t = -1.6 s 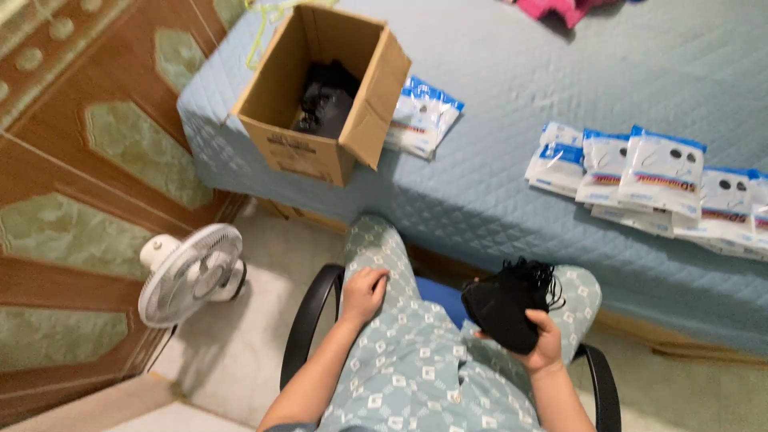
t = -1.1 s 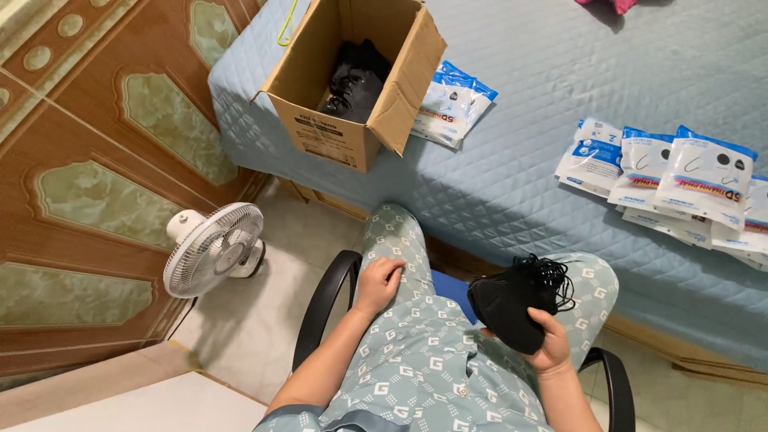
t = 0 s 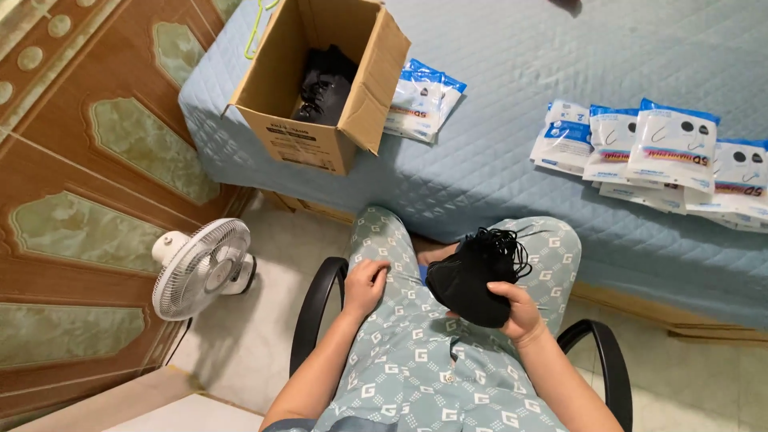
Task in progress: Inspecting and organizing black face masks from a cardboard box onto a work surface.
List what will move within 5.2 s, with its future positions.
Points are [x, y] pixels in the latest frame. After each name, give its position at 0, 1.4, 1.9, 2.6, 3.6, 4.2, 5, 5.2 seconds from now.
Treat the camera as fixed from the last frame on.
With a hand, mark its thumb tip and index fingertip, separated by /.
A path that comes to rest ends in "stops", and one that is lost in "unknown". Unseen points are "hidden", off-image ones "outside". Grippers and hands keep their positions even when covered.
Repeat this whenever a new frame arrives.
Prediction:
stack of black face masks: [473, 281] [483, 270] [494, 178] [495, 143] [503, 164] [508, 163] [504, 164] [514, 169]
left hand: [385, 267]/[390, 264] [374, 265]/[379, 261] [371, 271]/[376, 267] [371, 271]/[378, 268] [488, 184]/[482, 145] [484, 172]/[488, 143] [484, 149]/[485, 146] [474, 134]/[475, 131]
right hand: [482, 285]/[461, 261] [489, 277]/[467, 253] [500, 180]/[487, 166] [504, 143]/[490, 138] [514, 161]/[496, 153] [513, 161]/[501, 153] stops

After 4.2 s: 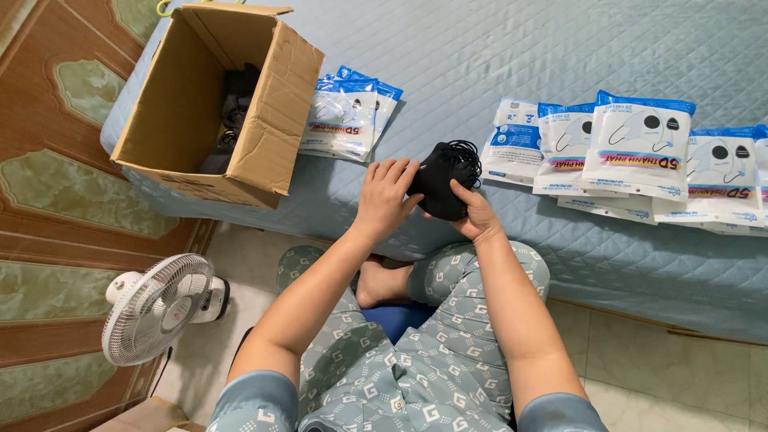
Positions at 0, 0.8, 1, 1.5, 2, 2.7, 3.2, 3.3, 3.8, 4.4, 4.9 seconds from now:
stack of black face masks: [444, 182] [442, 182] [453, 187] [465, 169] [451, 174] [441, 185] [443, 183] [443, 182] [443, 179] [451, 181] [453, 181]
black face mask: hidden [430, 176] [426, 162] [401, 168] [394, 170] stops
left hand: [421, 193]/[418, 163] [414, 170]/[413, 167] [399, 155]/[400, 151] [379, 167]/[379, 162] [405, 230]/[405, 226] [402, 262]/[394, 274] [401, 263]/[389, 270] [399, 264]/[388, 271] [395, 267]/[385, 275] [398, 269]/[388, 275] [392, 274]/[384, 278]
right hand: [447, 180]/[437, 170] [448, 184]/[440, 171] [450, 185]/[445, 167] [469, 178]/[468, 162] [454, 182]/[452, 163] [440, 191]/[440, 172] [437, 188]/[443, 172] [437, 187]/[442, 173] [441, 185]/[445, 174] [449, 188]/[460, 170] [447, 190]/[460, 174]

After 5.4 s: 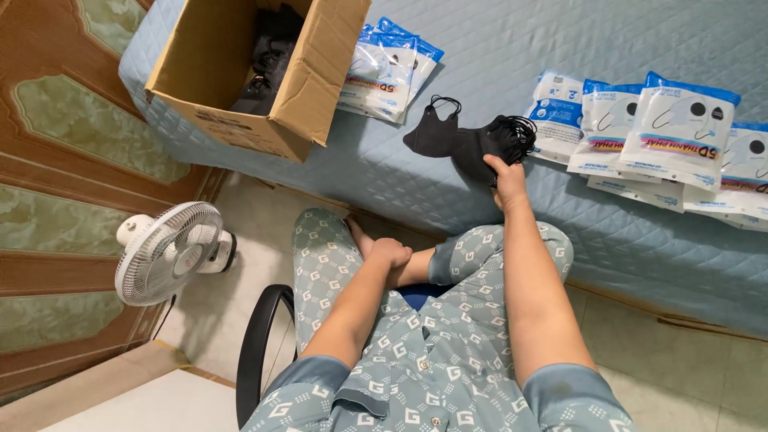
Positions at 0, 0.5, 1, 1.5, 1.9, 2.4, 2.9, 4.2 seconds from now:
left hand: [410, 249]/[397, 254] [408, 249]/[396, 256] [415, 241]/[407, 247] [414, 243]/[407, 247] [418, 242]/[410, 246] [416, 247]/[406, 253] [420, 246]/[407, 255] [465, 162]/[466, 129]
right hand: [480, 155]/[493, 142] [484, 159]/[495, 148] [483, 161]/[498, 159] [478, 162]/[497, 160] [486, 166]/[500, 165] [490, 163]/[498, 157] [489, 161]/[490, 150] [486, 161]/[493, 141]

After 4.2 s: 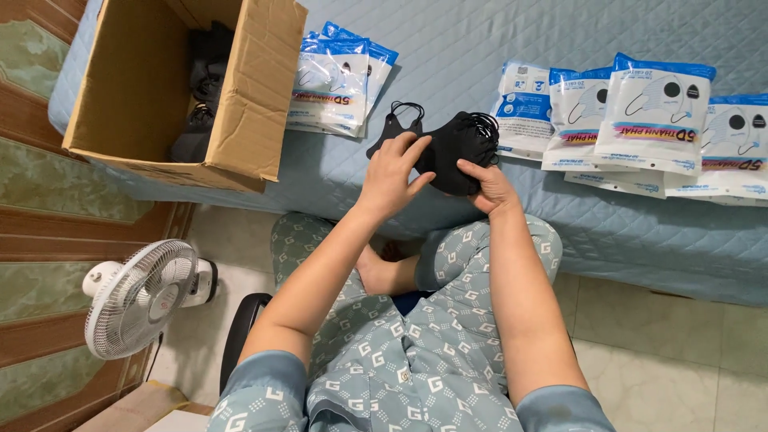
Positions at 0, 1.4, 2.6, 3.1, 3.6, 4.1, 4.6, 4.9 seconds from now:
stack of black face masks: [456, 154] [468, 148] [464, 151] [477, 151] [479, 143] [468, 150] [466, 150] [461, 154]
black face mask: hidden hidden hidden [441, 137] [403, 135] [403, 140] [402, 140] [399, 135]
left hand: [431, 172]/[427, 138] [387, 146]/[383, 128] [428, 151]/[428, 148] [416, 137]/[419, 130] [381, 144]/[379, 133] [382, 146]/[382, 133] [384, 148]/[382, 135] [403, 141]/[398, 129]
right hand: [456, 165]/[461, 140] [465, 158]/[469, 143] [458, 161]/[463, 145] [464, 158]/[467, 144] [472, 149]/[475, 141] [465, 158]/[470, 144] [463, 162]/[468, 145] [458, 165]/[463, 145]

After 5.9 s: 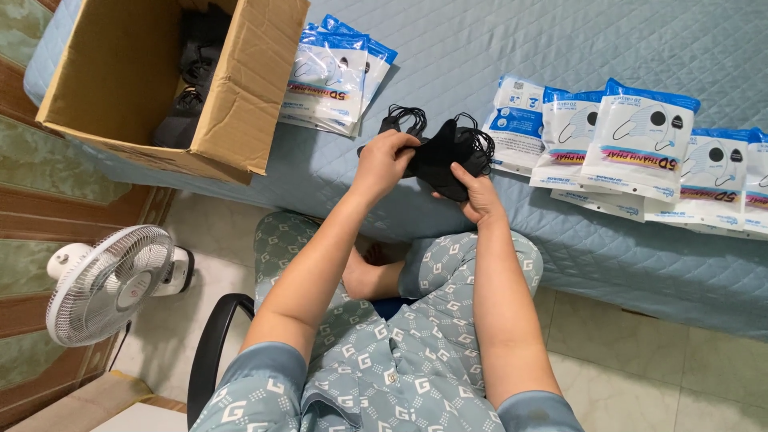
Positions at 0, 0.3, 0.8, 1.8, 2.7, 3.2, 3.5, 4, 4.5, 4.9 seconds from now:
black face mask: [436, 152] [419, 128] [396, 141] [389, 134] hidden hidden hidden hidden hidden hidden
black face mask: hidden hidden hidden hidden [412, 115] [394, 139] [396, 145] [391, 132] [391, 132] hidden
left hand: [410, 151]/[417, 145] [390, 129]/[393, 117] [372, 148]/[374, 136] [421, 163]/[415, 146] [379, 125]/[377, 119] [368, 147]/[368, 139] [368, 147]/[366, 139] [416, 157]/[408, 136] [417, 163]/[412, 159] [389, 130]/[387, 125]

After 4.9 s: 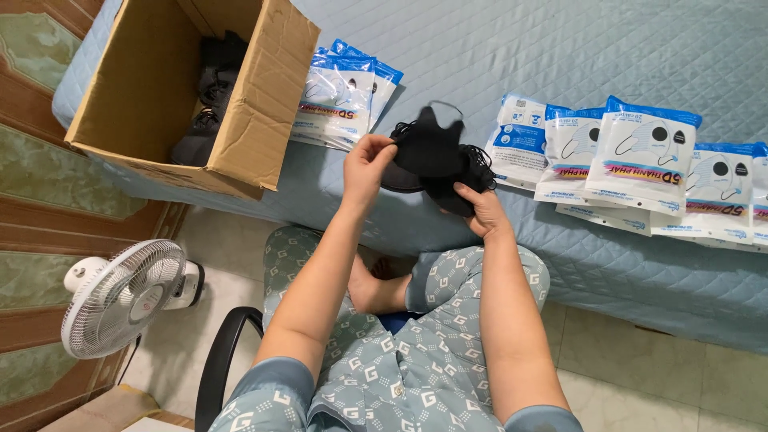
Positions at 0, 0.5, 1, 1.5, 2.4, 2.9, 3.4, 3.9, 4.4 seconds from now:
black face mask: [427, 145] [399, 153] [400, 159] [395, 151] [395, 151] [395, 151] [395, 151] hidden hidden
black face mask: hidden hidden hidden hidden hidden hidden [430, 170] [402, 158] [399, 161]
left hand: [394, 148]/[392, 143] [369, 161]/[368, 157] [374, 164]/[369, 157] [425, 183]/[421, 162] [422, 191]/[415, 173] [418, 188]/[413, 184] [403, 165]/[405, 165] [375, 162]/[376, 154] [383, 168]/[377, 154]
right hand: [451, 187]/[460, 166] [460, 183]/[466, 166] [456, 186]/[461, 169] [449, 190]/[458, 168] [448, 190]/[457, 169] [450, 184]/[458, 164] [453, 184]/[455, 166] [469, 177]/[467, 168] [457, 185]/[460, 169]

